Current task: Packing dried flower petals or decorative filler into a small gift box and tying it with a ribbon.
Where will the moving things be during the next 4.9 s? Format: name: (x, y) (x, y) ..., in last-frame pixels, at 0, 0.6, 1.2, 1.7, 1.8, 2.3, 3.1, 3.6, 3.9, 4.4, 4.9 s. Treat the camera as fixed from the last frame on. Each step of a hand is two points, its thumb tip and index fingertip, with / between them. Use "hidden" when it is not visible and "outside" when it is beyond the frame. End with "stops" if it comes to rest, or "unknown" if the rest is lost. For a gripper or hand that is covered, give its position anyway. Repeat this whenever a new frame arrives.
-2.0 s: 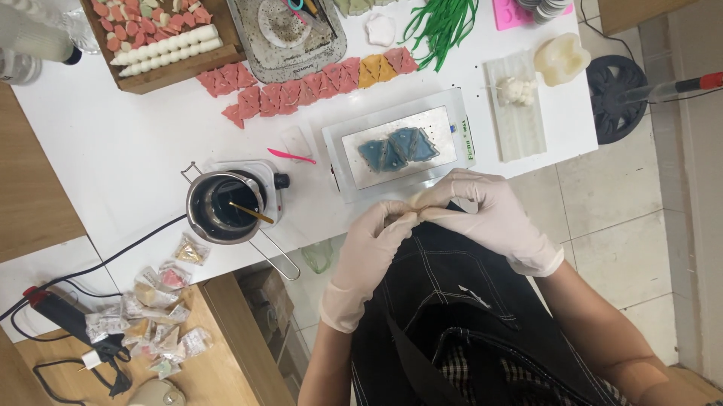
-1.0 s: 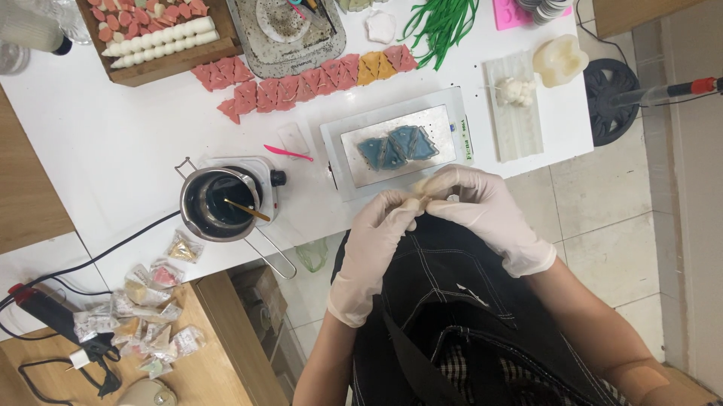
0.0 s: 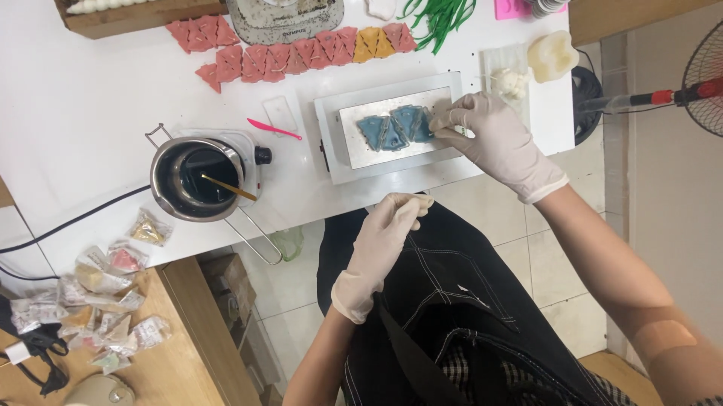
left hand: (415, 205)/(427, 203) (423, 204)/(433, 204) (458, 179)/(449, 150) (460, 184)/(449, 144) (463, 183)/(450, 145) (458, 182)/(447, 146) (436, 176)/(426, 147) stops
right hand: (440, 137)/(440, 124) (445, 134)/(453, 127) (464, 132)/(473, 131) (472, 132)/(477, 128) (465, 134)/(475, 128) (455, 141)/(466, 132) (433, 130)/(437, 116) (442, 139)/(448, 123) (439, 135)/(448, 122) (437, 136)/(446, 126) (430, 145)/(435, 120)

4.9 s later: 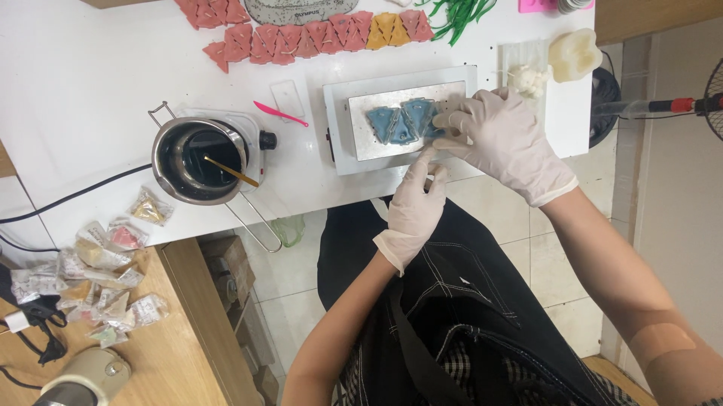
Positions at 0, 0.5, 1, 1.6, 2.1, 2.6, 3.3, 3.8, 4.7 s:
steel melting pot with wire handle: (199, 161) (199, 161) (199, 161) (199, 161) (199, 161) (199, 161) (199, 161) (199, 161) (154, 202)
gold stirring spoon: (230, 171) (230, 171) (230, 171) (230, 171) (230, 171) (230, 171) (230, 171) (230, 171) (191, 186)
left hand: (445, 174)/(432, 148) (444, 175)/(432, 147) (442, 173)/(431, 147) (438, 175)/(425, 151) (443, 176)/(427, 152) (449, 177)/(432, 152) (613, 165)/(581, 171) (573, 187)/(582, 176) (216, 242)/(265, 239)
right hand: (440, 146)/(445, 119) (442, 141)/(441, 121) (438, 142)/(439, 128) (430, 156)/(435, 132) (441, 158)/(445, 130) (460, 152)/(462, 127) outside outside (214, 182)/(204, 169)

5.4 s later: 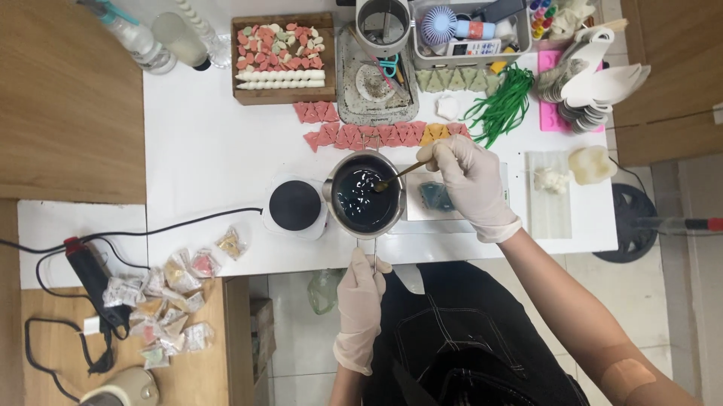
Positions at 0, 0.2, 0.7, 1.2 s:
steel melting pot with wire handle: (366, 194) (419, 186) (461, 186) (465, 194)
gold stirring spoon: (403, 173) (458, 167) (480, 170) (497, 166)
left hand: (355, 252)/(384, 268) (409, 247)/(435, 262) (458, 245)/(481, 259) (458, 248)/(482, 263)
right hand: (438, 151)/(425, 160) (486, 138)/(474, 150) (512, 126)/(498, 140) (526, 128)/(510, 142)

